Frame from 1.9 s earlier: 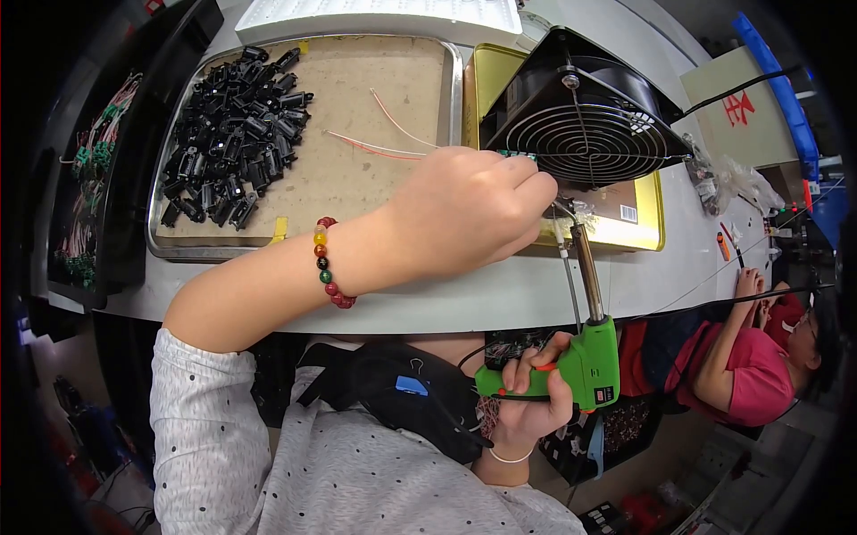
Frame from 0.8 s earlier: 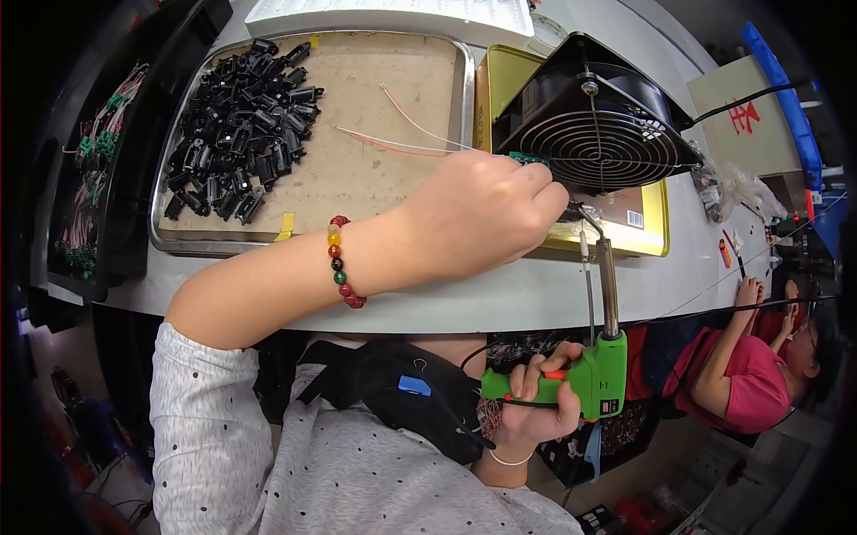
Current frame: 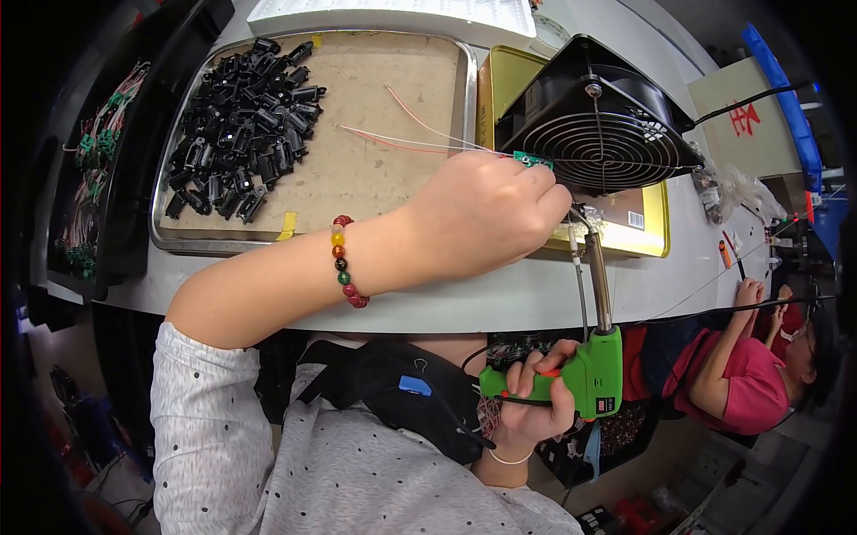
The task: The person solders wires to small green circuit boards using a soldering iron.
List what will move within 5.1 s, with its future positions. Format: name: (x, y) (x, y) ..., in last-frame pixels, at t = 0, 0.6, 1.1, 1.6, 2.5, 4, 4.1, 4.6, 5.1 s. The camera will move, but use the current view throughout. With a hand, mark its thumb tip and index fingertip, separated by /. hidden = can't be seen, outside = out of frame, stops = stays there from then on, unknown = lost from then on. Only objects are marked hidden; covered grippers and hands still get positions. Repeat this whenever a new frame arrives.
green circuit board with red and white wires: (534, 160) (535, 161) (534, 162) (534, 164) (542, 225) (106, 111) (109, 115) hidden hidden
black plastic battery holder: (572, 214) (572, 214) (572, 214) (572, 214) (571, 213) (115, 132) (117, 137) hidden hidden
left hand: (535, 209)/(523, 212) (535, 210)/(526, 212) (532, 210)/(524, 211) (531, 212)/(527, 212) (531, 233)/(520, 207) (130, 130)/(114, 127) (128, 139)/(111, 137) (289, 152)/(287, 138) (371, 189)/(358, 162)
right hand: (560, 385)/(567, 341) (562, 386)/(570, 342) (567, 388)/(577, 342) (568, 387)/(575, 339) (569, 389)/(578, 344) (570, 366)/(577, 326) (571, 367)/(578, 327) (570, 382)/(579, 339) (569, 383)/(577, 338)

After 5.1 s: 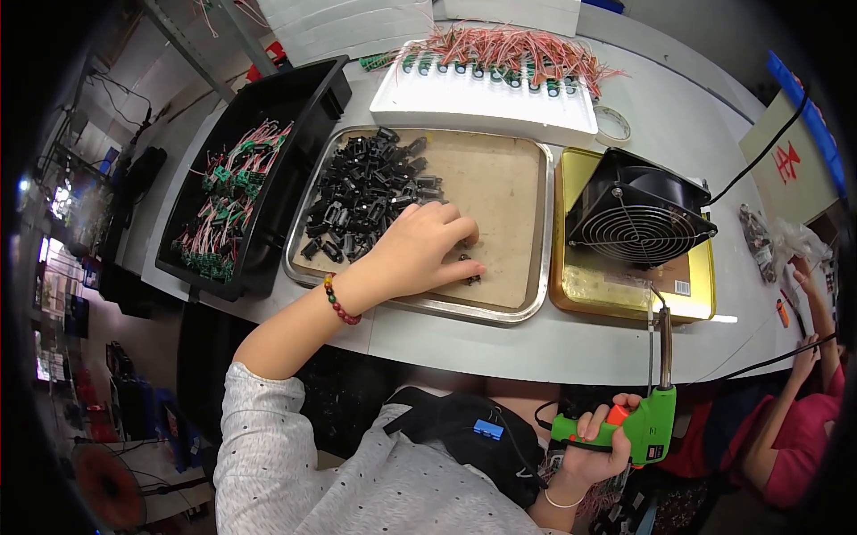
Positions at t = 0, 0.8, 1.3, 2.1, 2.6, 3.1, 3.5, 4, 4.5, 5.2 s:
black plastic battery holder: (469, 267) (467, 271) (467, 271) hidden hidden (471, 278) (568, 266) (623, 284) stops
black plastic battery holder: hidden hidden (468, 234) (583, 275) stops
left hand: (475, 262)/(466, 241) (487, 235)/(488, 225) (461, 243)/(460, 231) (572, 278)/(576, 264) (570, 285)/(579, 274) (461, 283)/(473, 269) (557, 276)/(566, 256) (615, 287)/(610, 278) (512, 179)/(509, 178) (511, 65)/(504, 57)

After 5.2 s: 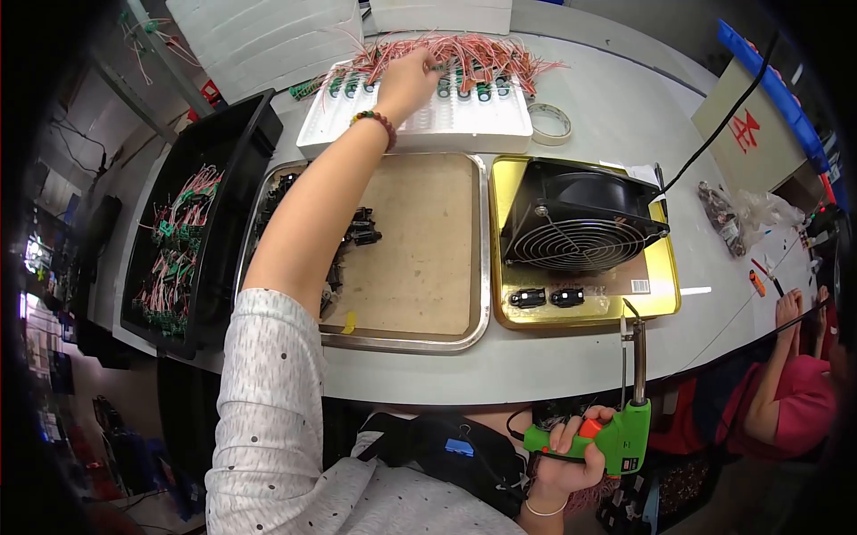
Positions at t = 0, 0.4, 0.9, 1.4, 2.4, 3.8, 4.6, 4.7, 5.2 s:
green soldering gun: (627, 432) (625, 431) (622, 433) (624, 435) (624, 434) (596, 430) stops
green circuit board with red and white wires: (439, 68) outside (463, 317) (506, 307) (486, 291) (482, 275) stops
left hand: (437, 73)/(429, 65) (346, 9)/(348, 12) (466, 326)/(441, 350) (505, 318)/(513, 322) (514, 314)/(502, 311) (527, 293)/(494, 306) stops
right hand: (593, 446)/(605, 408) (591, 448)/(603, 407) (587, 449)/(601, 406) (589, 450)/(603, 409) (585, 452)/(600, 410) (558, 447)/(571, 405) (562, 437)/(568, 399) (562, 437)/(568, 400) (563, 445)/(571, 403)

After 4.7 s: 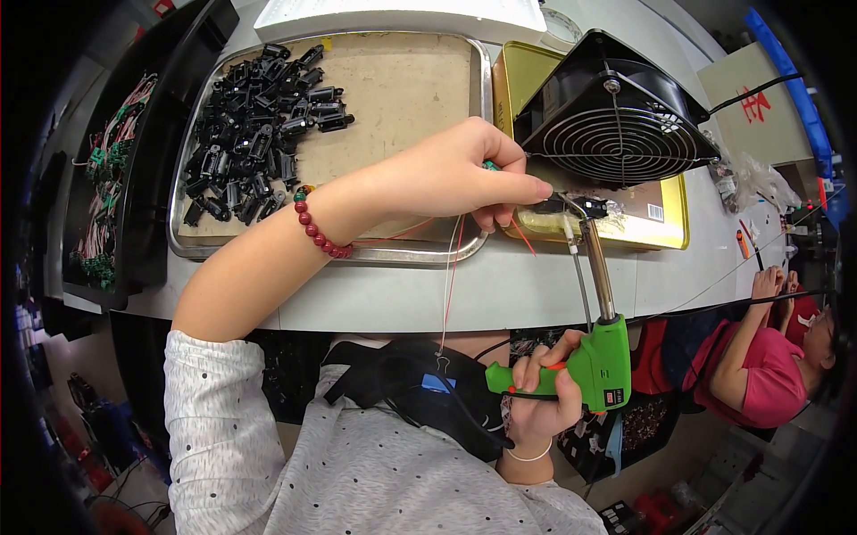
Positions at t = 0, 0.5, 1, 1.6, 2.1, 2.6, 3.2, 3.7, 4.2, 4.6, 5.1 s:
green circuit board with red and white wires: (490, 167) (488, 165) (490, 165) (494, 164) (494, 162) (494, 163) (499, 171) (517, 159) (499, 159) (514, 140) (508, 136)
left hand: (547, 196)/(501, 210) (546, 195)/(504, 211) (549, 196)/(506, 212) (551, 199)/(506, 212) (552, 196)/(509, 215) (552, 198)/(511, 215) (517, 200)/(516, 182) (492, 174)/(514, 171) (516, 183)/(521, 178) (514, 184)/(513, 181) (512, 183)/(512, 181)
right hand: (566, 374)/(570, 330) (567, 384)/(574, 334) (567, 375)/(570, 335) (573, 379)/(578, 332) (573, 379)/(579, 333) (572, 380)/(577, 332) (576, 381)/(578, 333) (575, 379)/(578, 332) (571, 386)/(576, 327) (567, 380)/(566, 330) (595, 384)/(584, 329)

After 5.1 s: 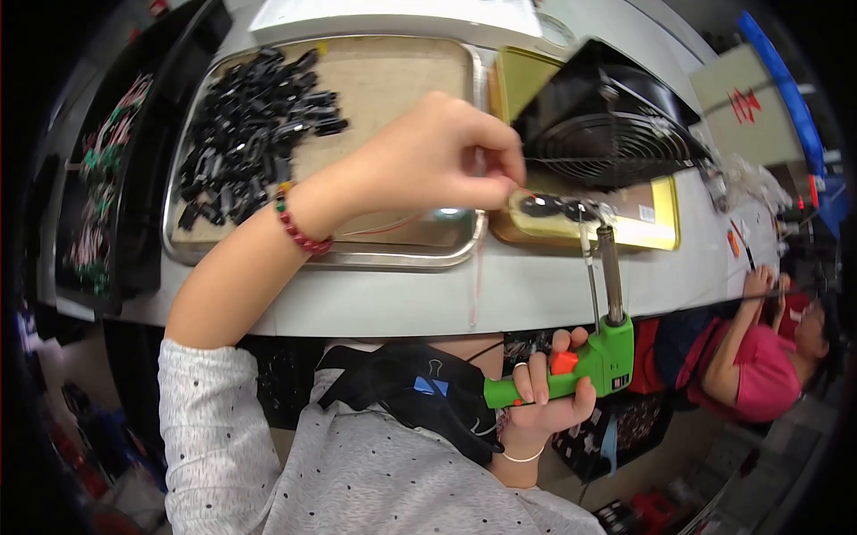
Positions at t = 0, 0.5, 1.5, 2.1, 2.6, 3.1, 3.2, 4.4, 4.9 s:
left hand: (504, 187)/(503, 185) (481, 173)/(481, 173) (489, 183)/(486, 180) (501, 189)/(498, 185) stops
right hand: (589, 383)/(577, 329) (593, 377)/(570, 317) stops

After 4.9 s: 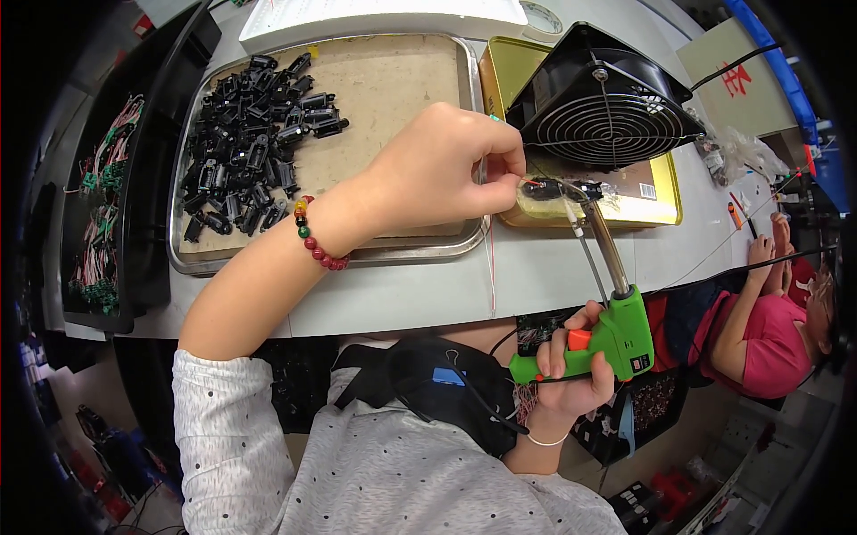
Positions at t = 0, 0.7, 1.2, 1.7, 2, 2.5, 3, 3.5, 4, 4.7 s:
green soldering gun: (621, 329) (626, 332) (630, 352) (603, 345) (595, 350) (599, 314) (616, 306) (622, 313) (620, 344) (691, 370)
thin silver solder wire: hidden hidden hidden (658, 371) (709, 333) (731, 269) (770, 316) (770, 316) (770, 316) hidden
left hand: (512, 178)/(510, 175) (522, 183)/(510, 173) (533, 428)/(548, 377) (519, 413)/(531, 368) (513, 412)/(529, 369) (521, 393)/(533, 347) (530, 386)/(543, 337) (533, 387)/(549, 341) (530, 400)/(550, 356) (551, 293)/(520, 282)
right hand: (607, 360)/(591, 300) (615, 362)/(598, 302) (636, 397)/(600, 322) (645, 364)/(641, 362) (706, 326)/(701, 322) (712, 262)/(715, 260) (742, 328)/(741, 321) (664, 355)/(645, 348) (632, 373)/(624, 340) (629, 396)/(664, 336)

